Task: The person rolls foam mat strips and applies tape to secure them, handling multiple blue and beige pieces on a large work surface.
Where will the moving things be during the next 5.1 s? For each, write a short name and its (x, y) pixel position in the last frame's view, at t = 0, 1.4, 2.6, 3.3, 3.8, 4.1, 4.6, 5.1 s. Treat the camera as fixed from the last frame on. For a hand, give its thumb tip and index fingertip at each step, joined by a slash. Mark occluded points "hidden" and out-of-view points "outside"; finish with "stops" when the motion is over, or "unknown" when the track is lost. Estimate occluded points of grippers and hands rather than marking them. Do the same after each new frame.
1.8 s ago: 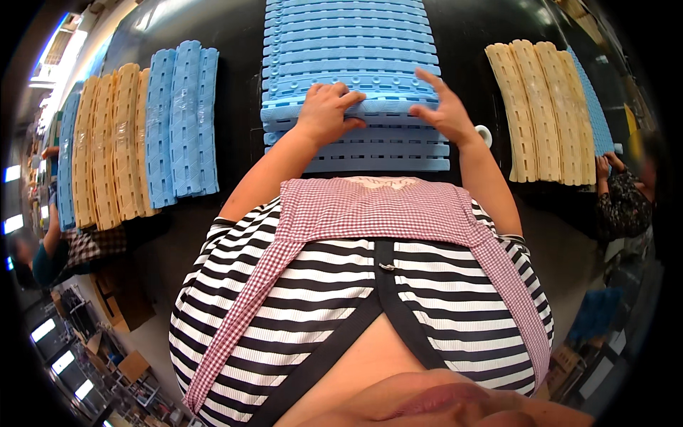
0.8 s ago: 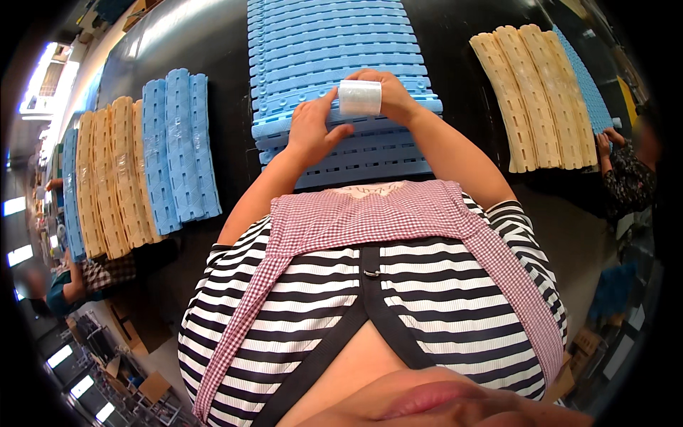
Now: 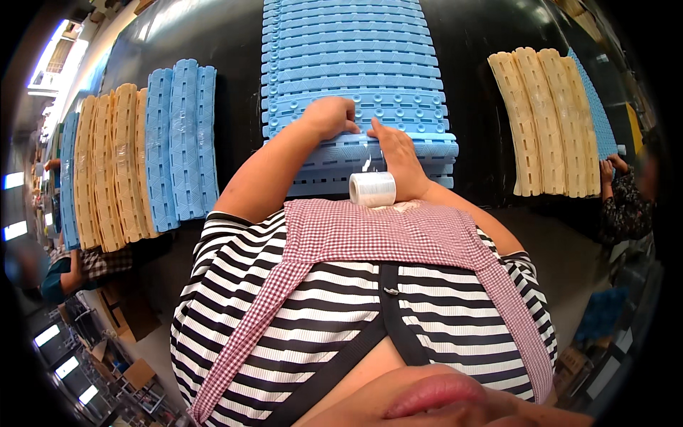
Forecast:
blue slotted mat: (361, 147) (350, 58) (346, 44) (352, 20) (364, 21) (318, 44) (195, 116) (137, 133)
roll of clear tape: (372, 189) (358, 34) (357, 30) (349, 69) (476, 155) (472, 148) (481, 154) (481, 154)
left hand: (353, 125)/(346, 115) (337, 73)/(338, 49) (342, 77)/(344, 53) (344, 32)/(347, 11) (338, 40)/(339, 6) (313, 64)/(287, 46) (204, 124)/(171, 103) (143, 165)/(134, 143)
right hand: (364, 174)/(376, 119) (356, 33)/(351, 33) (354, 31)/(351, 31) (343, 82)/(336, 71) (480, 155)/(483, 155) (481, 141)/(488, 135) (440, 149)/(439, 128) (428, 168)/(426, 148)

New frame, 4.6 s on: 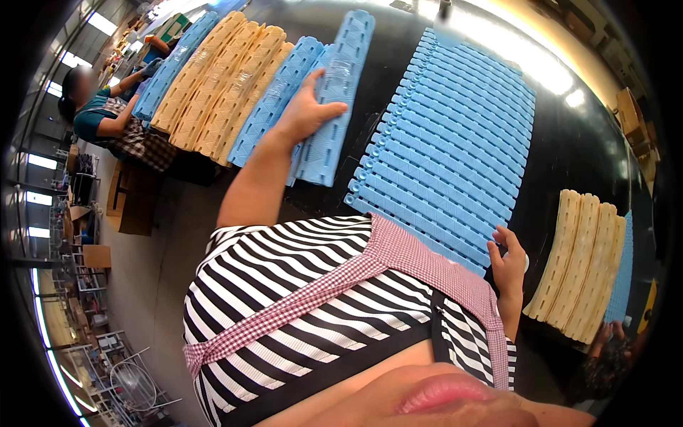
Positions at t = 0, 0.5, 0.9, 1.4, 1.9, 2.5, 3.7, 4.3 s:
blue slotted mat: (337, 96) (272, 71) (262, 76) stops
blue slotted mat: (454, 139) (454, 139) (456, 138) (460, 137) (490, 91) (501, 86) (455, 132) (459, 127)
left hand: (340, 107)/(320, 71) (257, 98)/(261, 76) (369, 188)/(369, 172) (379, 182)/(369, 167) (399, 38)/(416, 45) unknown
right hand: (491, 244)/(499, 228) (473, 253)/(481, 238) (472, 260)/(493, 247) (487, 248)/(500, 238) (591, 165)/(585, 154) unknown

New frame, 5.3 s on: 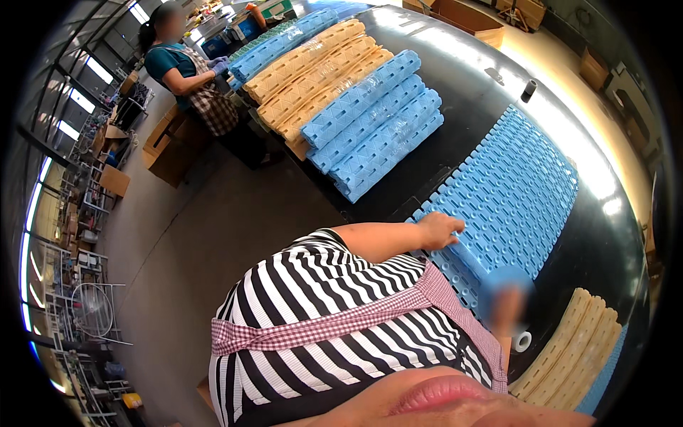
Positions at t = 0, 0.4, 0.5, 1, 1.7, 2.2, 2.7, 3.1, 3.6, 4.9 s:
blue slotted mat: (507, 192) (507, 195) (509, 195) (520, 213) (519, 222) (522, 203) (521, 201) (512, 204) (519, 202) (517, 209)
left hand: (456, 241)/(457, 234) (450, 249)/(450, 240) (448, 247)/(448, 238) (455, 224)/(452, 224) (445, 234)/(466, 216) (471, 228)/(480, 195) (475, 228)/(481, 197) (471, 225)/(480, 196) (471, 224)/(481, 196) (490, 216)/(493, 188)
right hand: (499, 292)/(503, 289) (495, 300)/(501, 291) (498, 297)/(504, 287) (504, 287)/(504, 286) (484, 276)/(509, 260) (498, 256)/(527, 239) (500, 256)/(527, 239) (611, 254)/(604, 272) (629, 329)/(619, 317) (489, 245)/(512, 229)

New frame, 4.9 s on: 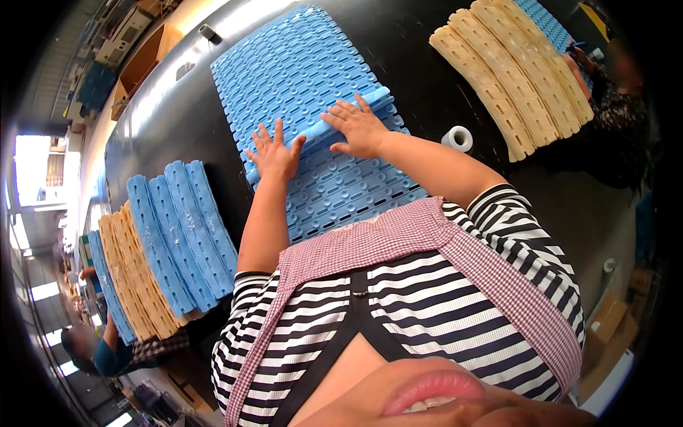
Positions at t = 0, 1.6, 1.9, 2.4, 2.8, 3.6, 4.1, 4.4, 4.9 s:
blue slotted mat: (304, 101) (315, 140) (323, 150) (328, 160) (326, 155) (327, 152) (324, 147) (322, 143) (322, 141)
left hand: (302, 137)/(276, 122) (309, 209)/(304, 179) (288, 214)/(264, 201) (283, 217)/(268, 210) (277, 224)/(261, 219) (278, 225)/(261, 217) (304, 212)/(299, 188) (332, 208)/(316, 172) (327, 190)/(308, 152)
right hand: (332, 147)/(323, 114) (371, 174)/(357, 151) (390, 167)/(389, 143) (416, 161)/(412, 140) (400, 161)/(402, 140) (398, 158)/(402, 145) (389, 144)/(399, 125) (383, 131)/(395, 115) (354, 173)/(339, 150)

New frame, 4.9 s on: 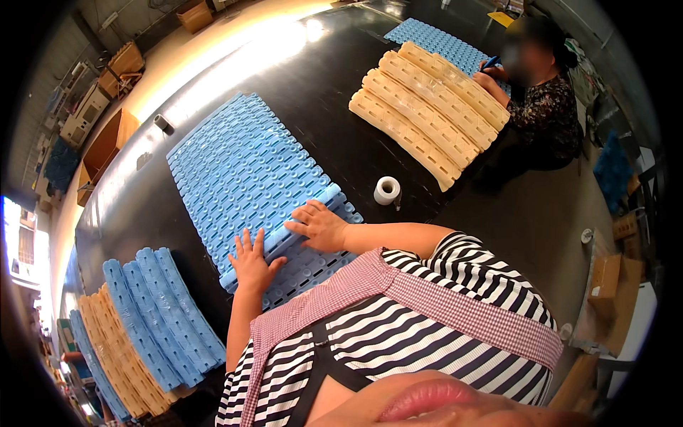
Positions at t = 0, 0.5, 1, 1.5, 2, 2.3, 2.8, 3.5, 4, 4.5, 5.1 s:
left hand: (282, 262)/(260, 231) (270, 244)/(248, 216) (273, 241)/(250, 213) unknown
right hand: (303, 242)/(285, 224) (288, 229)/(276, 211) (289, 230)/(278, 208) (294, 229)/(281, 205) (291, 233)/(276, 207) (291, 234)/(276, 209) (289, 235)/(273, 208) (288, 237)/(273, 210) (289, 234)/(273, 208) (291, 239)/(274, 208) (280, 240)/(267, 209)

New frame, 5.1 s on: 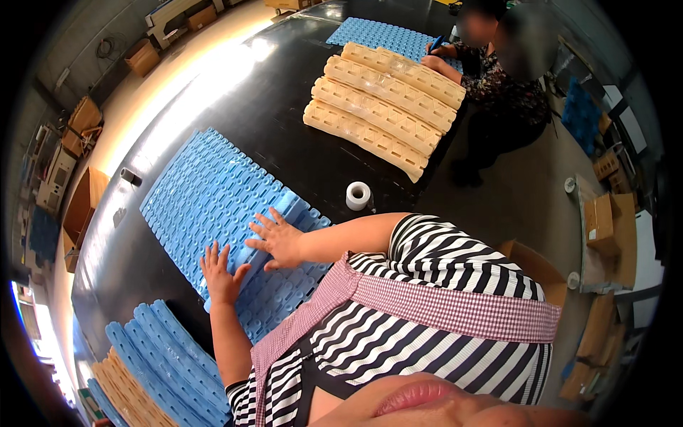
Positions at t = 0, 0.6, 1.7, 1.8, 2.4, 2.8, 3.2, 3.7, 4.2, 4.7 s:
roll of clear tape: (357, 195) (357, 195) (357, 195) (357, 195) (357, 195) (357, 195) (357, 195) (357, 195) (358, 195) (336, 182)
blue slotted mat: (248, 243) (235, 236) (230, 232) (241, 243) (274, 277) (278, 279) (272, 275) (257, 260) (252, 254) (269, 270)
left hand: (246, 266)/(228, 249) (243, 249)/(224, 238) (231, 252)/(223, 227) (241, 265)/(235, 240) (244, 327)/(228, 322) (246, 328)/(232, 323) (242, 322)/(227, 311) (281, 269)/(254, 247) (268, 271)/(247, 247) (267, 274)/(265, 259)
right hand: (266, 268)/(247, 241) (257, 245)/(234, 229) (264, 219)/(235, 205) (278, 227)/(249, 217) (322, 240)/(305, 212) (323, 234)/(316, 215) (303, 233)/(303, 210) (276, 200)/(272, 174) (366, 184)/(356, 176) (341, 168)/(334, 167)

